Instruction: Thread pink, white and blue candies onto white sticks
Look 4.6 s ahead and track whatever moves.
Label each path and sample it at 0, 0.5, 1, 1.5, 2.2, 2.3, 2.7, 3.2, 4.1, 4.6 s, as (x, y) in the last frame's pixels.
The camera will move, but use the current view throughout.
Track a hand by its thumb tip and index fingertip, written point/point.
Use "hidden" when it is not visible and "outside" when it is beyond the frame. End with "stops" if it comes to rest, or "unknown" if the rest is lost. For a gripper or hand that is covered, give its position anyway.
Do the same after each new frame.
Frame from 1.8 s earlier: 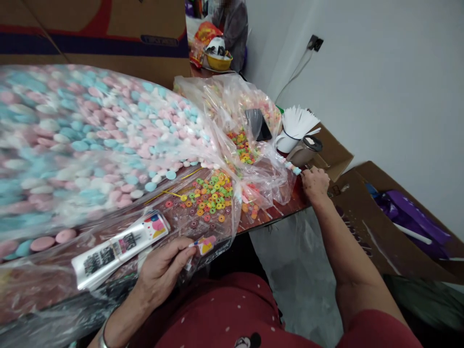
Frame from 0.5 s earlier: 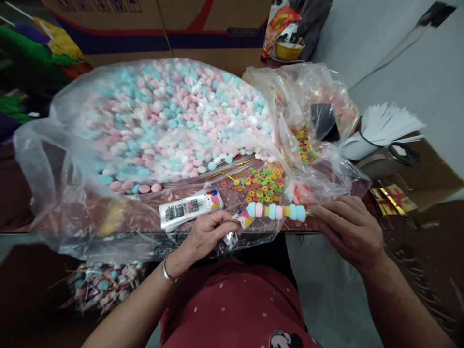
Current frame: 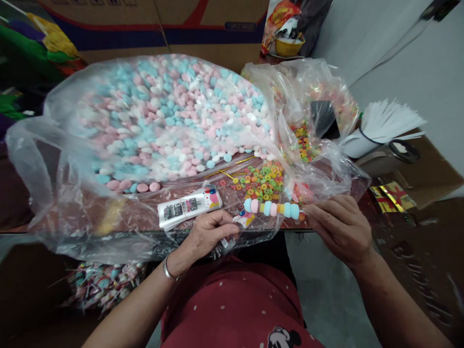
pastel candy skewer: (273, 209) (278, 210) (275, 214) (273, 220) (269, 219) (268, 221) (265, 220) (264, 226) (252, 237) (240, 250)
clear printed candy wrapper: (236, 228) (235, 230) (234, 229) (235, 227) (233, 225) (233, 226) (237, 230) (239, 233) (238, 251) (233, 258)
left hand: (239, 226)/(234, 232) (237, 228)/(229, 234) (238, 223)/(230, 230) (238, 222)/(230, 229) (235, 223)/(225, 234) (234, 221)/(223, 232) (236, 229)/(226, 237) (240, 235)/(228, 241) (250, 255)/(244, 248) (247, 278)/(241, 247)
right hand: (307, 214)/(302, 210) (313, 215)/(308, 211) (309, 217)/(303, 215) (306, 216)/(300, 218) (301, 213)/(296, 215) (302, 215)/(298, 215) (297, 215)/(291, 217) (295, 216)/(291, 223) (271, 217)/(272, 224) (250, 232)/(259, 237)

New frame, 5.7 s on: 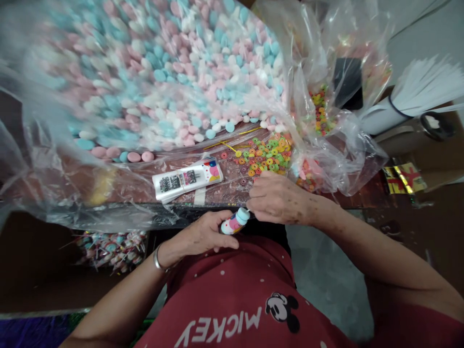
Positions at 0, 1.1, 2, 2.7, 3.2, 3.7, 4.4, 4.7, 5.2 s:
pastel candy skewer: (237, 221) (234, 217) (227, 263) (214, 261) (200, 232) (187, 205) (198, 201) (202, 200) (223, 202)
clear printed candy wrapper: (231, 227) (232, 222) (225, 268) (212, 264) (199, 235) (186, 208) (198, 205) (201, 202) (223, 206)
gold twist tie: hidden hidden hidden hidden hidden hidden hidden (270, 123) (227, 178)
left hand: (241, 246)/(235, 233) (236, 196)/(235, 216) (243, 243)/(242, 243) (239, 232)/(232, 248) (239, 223)/(245, 229) (190, 185)/(189, 195) (205, 183)/(201, 193) (208, 181)/(204, 190) (235, 178)/(228, 181)
right hand: (249, 209)/(257, 211) (235, 218)/(241, 168) (243, 245)/(234, 242) (244, 242)/(227, 227) (246, 212)/(256, 226) (234, 145)/(234, 149) (241, 146)/(239, 151) (269, 129)/(265, 138) (240, 179)/(240, 193)

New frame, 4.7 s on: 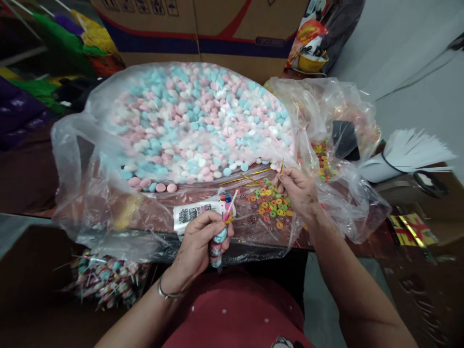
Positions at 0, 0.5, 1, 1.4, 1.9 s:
pastel candy skewer: (219, 239) (237, 242) (228, 262) (225, 269) (256, 221)
clear printed candy wrapper: (218, 242) (237, 246) (226, 264) (223, 271) (256, 219)
gold twist tie: (280, 172) (241, 219) (246, 222) (250, 225) (256, 229)
left hand: (227, 222)/(221, 228) (249, 221)/(242, 221) (254, 256)/(253, 255) (250, 258)/(254, 255) (237, 217)/(249, 214)
right hand: (279, 177)/(275, 183) (253, 220)/(252, 233) (252, 252)/(250, 252) (257, 254)/(254, 254) (265, 224)/(263, 232)

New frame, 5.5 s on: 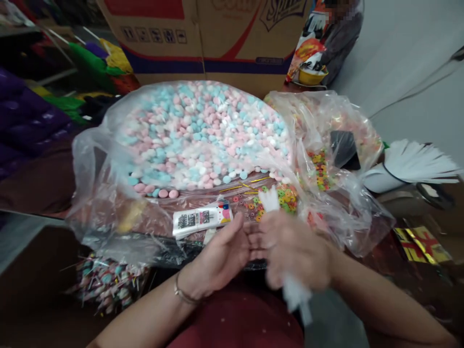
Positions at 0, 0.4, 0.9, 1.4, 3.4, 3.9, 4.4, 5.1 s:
handful of white sticks: (285, 251) (231, 223) (233, 234) (219, 245) (157, 222) (157, 219) (155, 220) (147, 219)
left hand: (245, 214)/(265, 233) (239, 204)/(238, 216) (246, 219)/(244, 222) (233, 227)/(228, 238) (169, 203)/(169, 218) (168, 202)/(170, 216) (172, 206)/(171, 215) (178, 211)/(178, 221)
right hand: (234, 293)/(243, 274) (230, 312)/(234, 286) (248, 281)/(247, 240) (232, 248)/(221, 213) unknown

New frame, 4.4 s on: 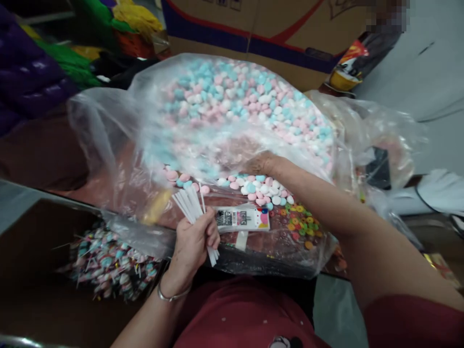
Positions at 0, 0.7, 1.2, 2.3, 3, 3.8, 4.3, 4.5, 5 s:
handful of white sticks: (198, 222) (218, 232) (246, 243) (280, 268) (266, 284) (251, 261) (255, 251) (261, 247) (259, 243)
round blue candy: hidden hidden hidden hidden hidden hidden (290, 205) (294, 221) (288, 227)
round white candy: hidden hidden hidden hidden hidden (281, 201) (295, 204) (299, 217) (292, 223)
left hand: (219, 209)/(212, 217) (248, 224)/(241, 234) (267, 236)/(259, 247) (300, 263)/(292, 270) (286, 284)/(282, 279) (270, 259)/(268, 260) (270, 255)/(264, 276) (273, 253)/(267, 276) (270, 250)/(265, 272)
right hand: (232, 169)/(232, 165) (228, 308)/(233, 257) (294, 247)/(291, 226) (318, 236)/(307, 232) (293, 205)/(291, 202) (282, 205)/(278, 200) (289, 209)/(291, 205) (300, 221)/(300, 214) (293, 227)/(289, 219)

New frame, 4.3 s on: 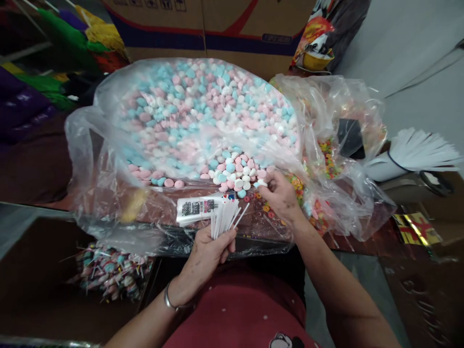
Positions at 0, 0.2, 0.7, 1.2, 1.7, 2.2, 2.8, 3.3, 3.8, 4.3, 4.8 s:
handful of white sticks: (221, 228) (227, 224) (227, 221) (227, 223) (227, 224) (228, 224) (226, 224) (226, 219) stops
round blue candy: (257, 185) (257, 196) (251, 202) (251, 207) (251, 209) (249, 211) (239, 225) (240, 219) stops
round white candy: (262, 183) (262, 192) (255, 198) (255, 202) (253, 203) (252, 206) (242, 221) (243, 213) stops
right hand: (257, 188)/(259, 184) (261, 195)/(264, 189) (254, 202)/(254, 196) (256, 205)/(251, 198) (259, 206)/(248, 197) (257, 213)/(247, 202) (247, 226)/(236, 220) (271, 188)/(269, 192) (271, 184)/(268, 188) (261, 189)/(259, 194) (262, 189)/(258, 191)

